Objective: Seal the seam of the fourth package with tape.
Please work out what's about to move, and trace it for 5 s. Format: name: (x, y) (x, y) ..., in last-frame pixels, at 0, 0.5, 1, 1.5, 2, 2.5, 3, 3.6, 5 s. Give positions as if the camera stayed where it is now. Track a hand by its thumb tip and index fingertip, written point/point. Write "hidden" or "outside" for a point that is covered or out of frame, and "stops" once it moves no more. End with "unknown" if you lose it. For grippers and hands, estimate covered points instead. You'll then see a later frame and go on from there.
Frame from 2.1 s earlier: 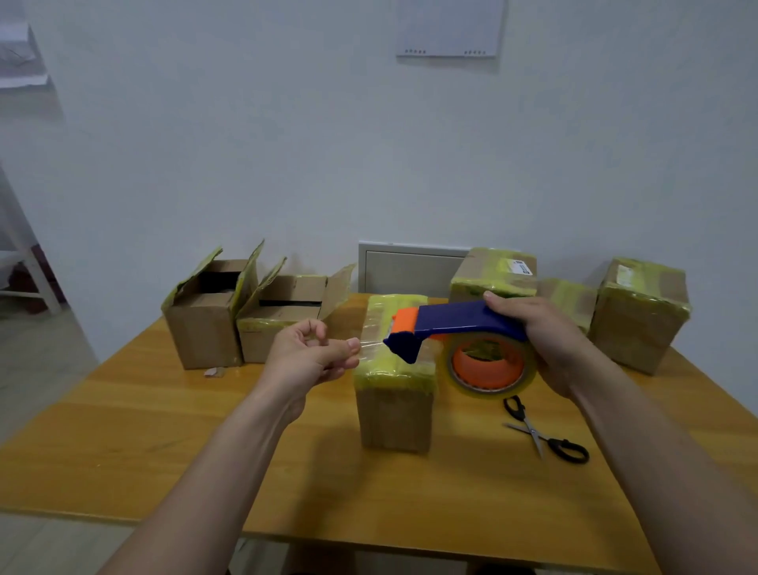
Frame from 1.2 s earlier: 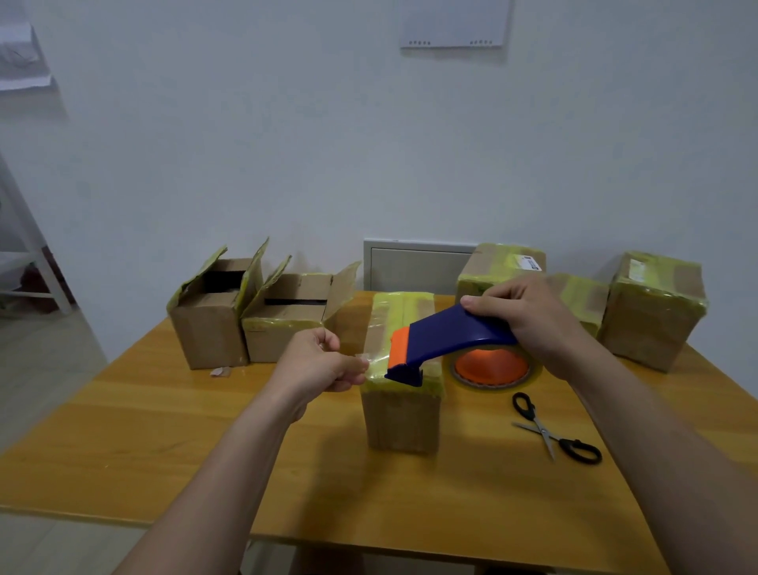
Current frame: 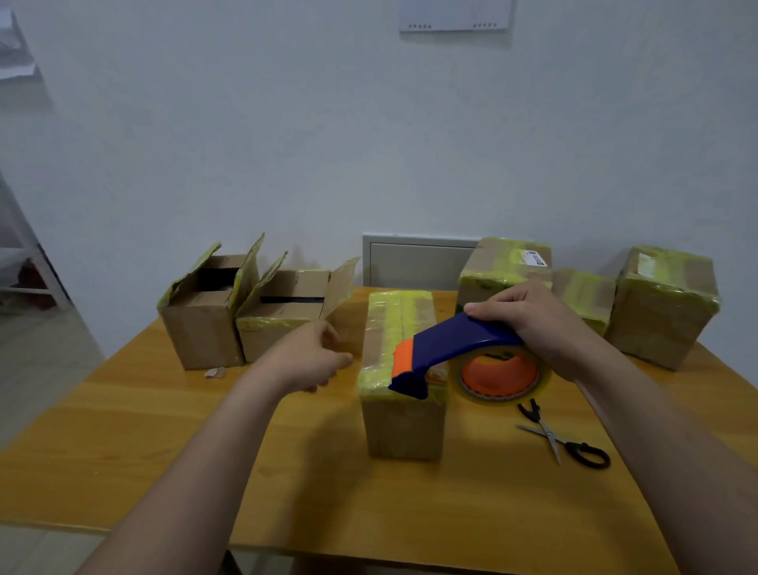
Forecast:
blue and orange tape dispenser: (470, 347) (472, 354) (533, 361) (539, 364) (564, 378) (517, 376) (507, 363) (453, 269) (433, 281)
narrow cardboard box with yellow tape: (403, 382) (403, 381) (411, 377) (408, 381) (411, 383) (412, 385) (411, 383) (423, 382) (417, 384)
left hand: (355, 355)/(343, 343) (404, 326)/(397, 301) (413, 333)/(404, 305) (453, 340)/(399, 306) (454, 342)/(404, 307) (457, 347)/(405, 306) (455, 358)/(408, 306) (425, 387)/(422, 319) (405, 323)/(399, 329)
right hand: (461, 300)/(465, 331) (468, 310)/(470, 342) (531, 319)/(531, 347) (542, 318)/(533, 347) (558, 334)/(554, 362) (490, 331)/(520, 351) (492, 325)/(518, 343) (485, 235)/(467, 280) (429, 269)/(423, 285)

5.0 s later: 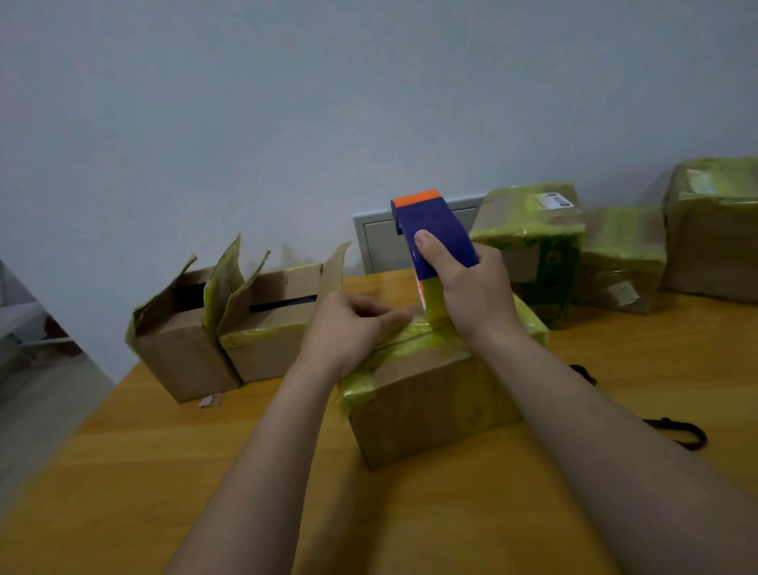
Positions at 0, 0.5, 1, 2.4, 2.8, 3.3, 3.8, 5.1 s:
blue and orange tape dispenser: (434, 247) (433, 244) (433, 245) (431, 243) (430, 245) (431, 246) (432, 247) (490, 254)
narrow cardboard box with yellow tape: (436, 382) (437, 380) (443, 386) (436, 382) (435, 382) (438, 382) (434, 385) (456, 395)
left hand: (409, 306)/(403, 315) (350, 304)/(375, 305) (412, 311)/(405, 310) (347, 309)/(358, 328) (349, 314)/(344, 341) (353, 320)/(345, 320) (365, 345)/(341, 327) (378, 357)/(386, 324)
right hand: (424, 232)/(422, 255) (424, 229)/(421, 251) (426, 231)/(422, 253) (424, 231)/(420, 250) (424, 229)/(419, 251) (425, 230)/(420, 252) (426, 232)/(423, 253) (486, 220)/(478, 251)

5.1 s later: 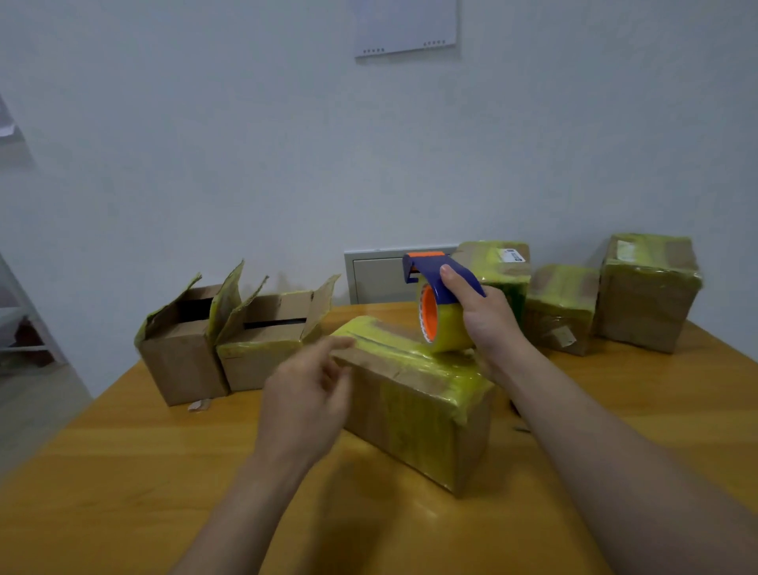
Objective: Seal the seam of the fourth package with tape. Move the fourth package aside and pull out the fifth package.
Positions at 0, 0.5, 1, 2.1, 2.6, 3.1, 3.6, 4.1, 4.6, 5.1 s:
blue and orange tape dispenser: (443, 292) (437, 302) (422, 310) (405, 305) (438, 318) (451, 350) (444, 355) (420, 364) (414, 371) (385, 369)
narrow cardboard box with yellow tape: (410, 398) (425, 411) (411, 413) (379, 403) (359, 370) (386, 324) (407, 295) (402, 288) stops
wide flat cardboard box with barcode: (271, 337) (271, 337) (271, 337) (271, 337) (271, 337) (271, 337) (271, 337) (271, 337) (268, 343) (306, 398)
left hand: (352, 365)/(361, 339) (409, 412)/(412, 394) (384, 427)/(374, 416) (361, 420)/(332, 353) (375, 413)/(319, 356) (391, 357)/(358, 311) (412, 327)/(387, 289) (362, 327)/(344, 312) (306, 330)/(297, 346) (263, 368)/(261, 421)
right hand: (441, 267)/(435, 289) (441, 278)/(430, 295) (429, 283)/(419, 300) (409, 294)/(399, 308) (435, 322)/(424, 326) (443, 359)/(434, 367) (434, 363)/(429, 368) (415, 378)/(410, 385) (410, 386)/(407, 394) (395, 375)/(389, 394)

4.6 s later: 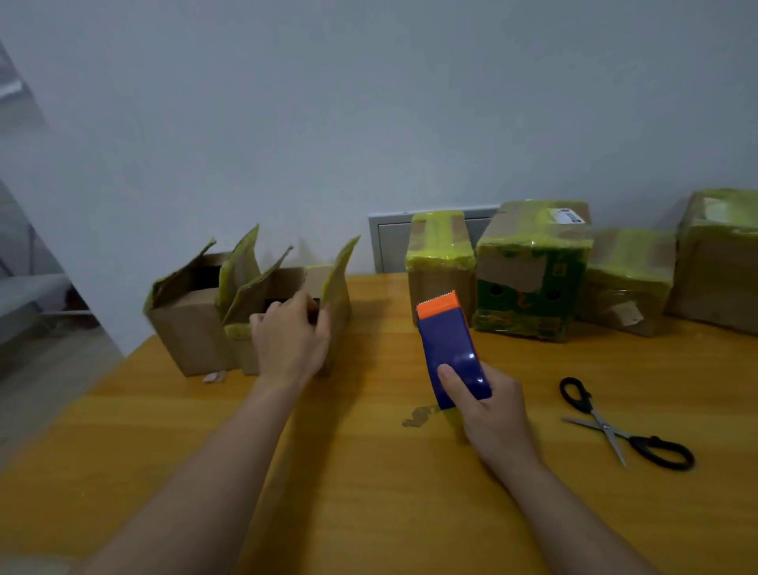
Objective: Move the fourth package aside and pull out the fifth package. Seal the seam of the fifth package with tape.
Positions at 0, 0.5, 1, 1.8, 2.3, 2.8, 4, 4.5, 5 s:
blue and orange tape dispenser: (450, 351) (417, 351) (452, 353) (448, 314) (462, 337) (453, 340) (462, 314) (442, 335) (480, 330)
wide flat cardboard box with barcode: (284, 314) (321, 379) (375, 417) (422, 410) (440, 418) (444, 412) stops
left hand: (326, 300)/(316, 317) (273, 343)/(271, 404) (353, 381)/(322, 377) (355, 362)/(370, 341) (371, 369)/(378, 336) (360, 328)/(378, 329) (370, 327)/(383, 310) (363, 355)/(358, 337) (352, 368)/(338, 349)
right hand: (445, 369)/(440, 377) (431, 360)/(420, 379) (477, 349)/(455, 368) (486, 282)/(452, 297) (488, 300)/(469, 324) (484, 301)/(465, 325) (517, 291)/(478, 284) (468, 292)/(460, 325) (496, 283)/(487, 314)

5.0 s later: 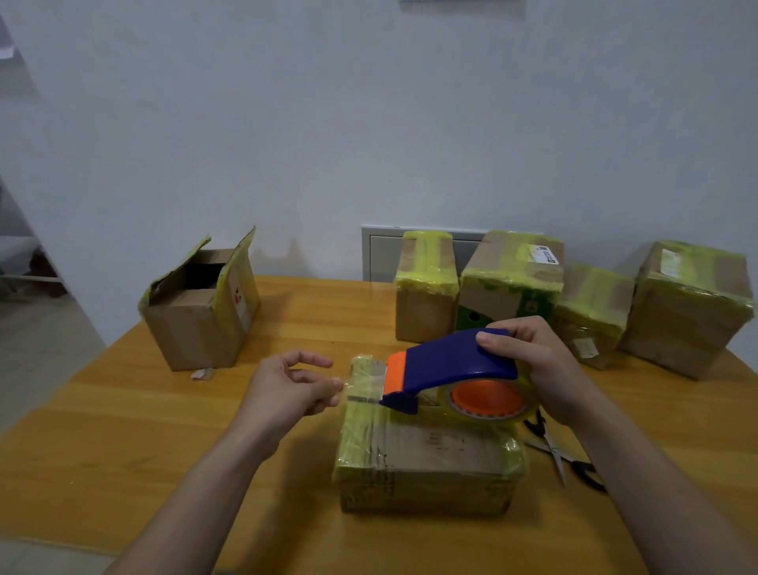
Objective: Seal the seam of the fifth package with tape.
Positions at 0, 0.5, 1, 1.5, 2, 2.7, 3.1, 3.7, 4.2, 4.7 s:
blue and orange tape dispenser: (459, 372) (454, 379) (442, 378) (408, 363) (454, 362) (427, 355) (441, 355) (457, 363) (499, 363) (491, 367)
wide flat cardboard box with barcode: (428, 446) (428, 446) (425, 445) (386, 426) (384, 419) (373, 407) (372, 404) (374, 399) stops
left hand: (342, 388)/(330, 368) (348, 404)/(339, 389) (378, 375)/(358, 343) (356, 353)/(349, 332) (358, 355)/(350, 329) (390, 438)/(375, 338) (381, 430)/(374, 333) (422, 450)/(402, 346) (419, 443)/(401, 347) (454, 449)/(427, 352)
right hand: (477, 333)/(467, 358) (456, 342)/(453, 363) (442, 339)/(438, 355) (415, 326)/(412, 346) (453, 317)/(448, 340) (424, 313)/(430, 341) (441, 312)/(444, 343) (453, 319)/(454, 347) (489, 312)/(488, 342) (483, 319)/(482, 346)

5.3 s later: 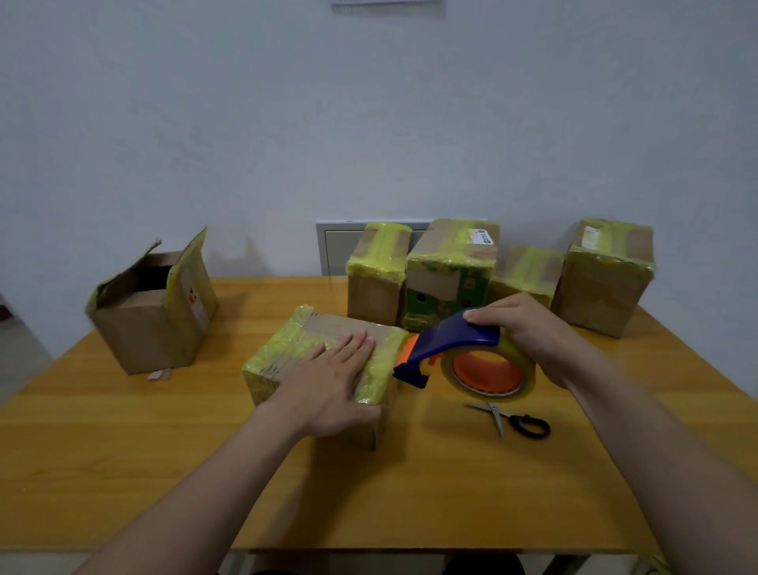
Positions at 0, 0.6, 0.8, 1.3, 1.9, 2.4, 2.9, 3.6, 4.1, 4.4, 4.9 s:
blue and orange tape dispenser: (467, 350) (431, 373) (444, 357) (451, 318) (363, 298) (334, 295) (340, 301) (340, 300) (343, 300) (342, 299) (357, 305)
wide flat cardboard box with barcode: (326, 375) (324, 375) (324, 373) (316, 376) (308, 375) (303, 376) (300, 370) (310, 385) (319, 389) (320, 390) (319, 377)
left hand: (394, 408)/(374, 331) (388, 406)/(381, 330) (392, 399)/(397, 331) (360, 392)/(380, 353) (371, 388)/(359, 383) (343, 411)/(351, 389) (340, 405)/(344, 377) (323, 363)/(319, 336) (312, 351)/(301, 316) (313, 349)/(299, 320) (332, 439)/(322, 360)
right hand: (458, 310)/(459, 336) (406, 345)/(431, 361) (423, 327)/(446, 347) (456, 281)/(459, 311) (378, 281)/(371, 307) (356, 283)/(343, 293) (362, 289)/(348, 296) (360, 290)/(345, 301) (362, 292)/(348, 300) (362, 290)/(344, 310) (380, 283)/(359, 299)

